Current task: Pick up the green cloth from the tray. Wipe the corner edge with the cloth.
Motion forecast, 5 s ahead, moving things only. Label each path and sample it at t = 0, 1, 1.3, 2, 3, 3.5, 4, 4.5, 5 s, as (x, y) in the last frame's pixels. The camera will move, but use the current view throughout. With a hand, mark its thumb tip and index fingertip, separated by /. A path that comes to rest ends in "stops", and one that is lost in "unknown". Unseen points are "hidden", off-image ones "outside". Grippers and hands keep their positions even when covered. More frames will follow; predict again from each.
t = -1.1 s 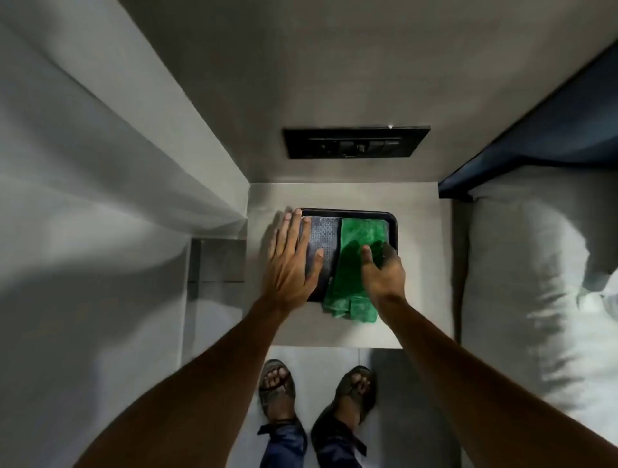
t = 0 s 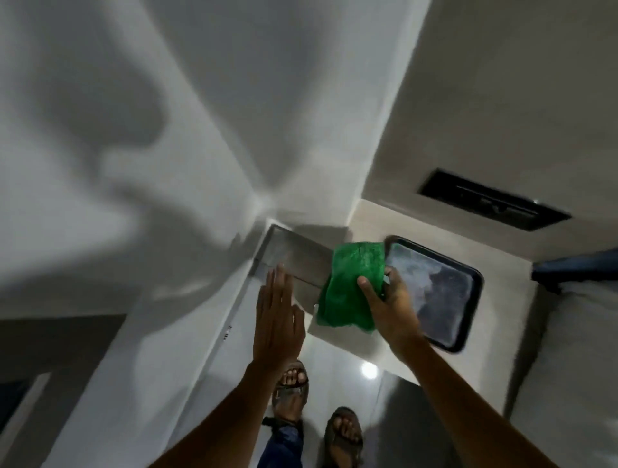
green cloth: (351, 285) (233, 345) (235, 346) (234, 347) (233, 346) (239, 335) (234, 350) (243, 329) (231, 357)
left hand: (292, 304)/(285, 273) (226, 383)/(206, 367) (235, 386)/(215, 370) (236, 389)/(218, 374) (231, 398)/(214, 384) (236, 397)/(215, 382) stops
right hand: (362, 278)/(370, 270) (234, 337)/(233, 320) (232, 337)/(232, 323) (236, 359)/(227, 343) (234, 350)/(227, 340) (235, 347)/(231, 330) (234, 359)/(224, 347) (238, 335)/(234, 323) (228, 361)/(220, 354)

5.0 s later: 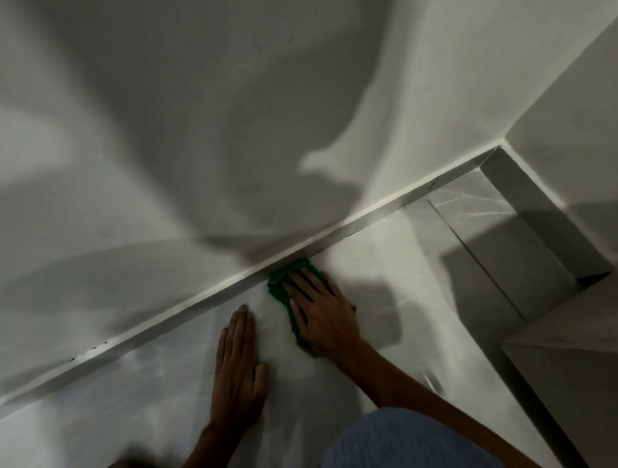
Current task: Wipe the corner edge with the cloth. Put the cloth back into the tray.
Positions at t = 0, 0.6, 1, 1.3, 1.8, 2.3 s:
green cloth: (301, 294) (297, 298) (343, 275) (341, 305) hidden hidden
left hand: (262, 366)/(247, 316) (262, 366)/(248, 317) (272, 360)/(262, 314) (271, 365)/(271, 307) outside/(516, 288) unknown
right hand: (295, 296)/(289, 277) (284, 306)/(280, 281) (334, 287)/(337, 262) (367, 273)/(347, 272) unknown

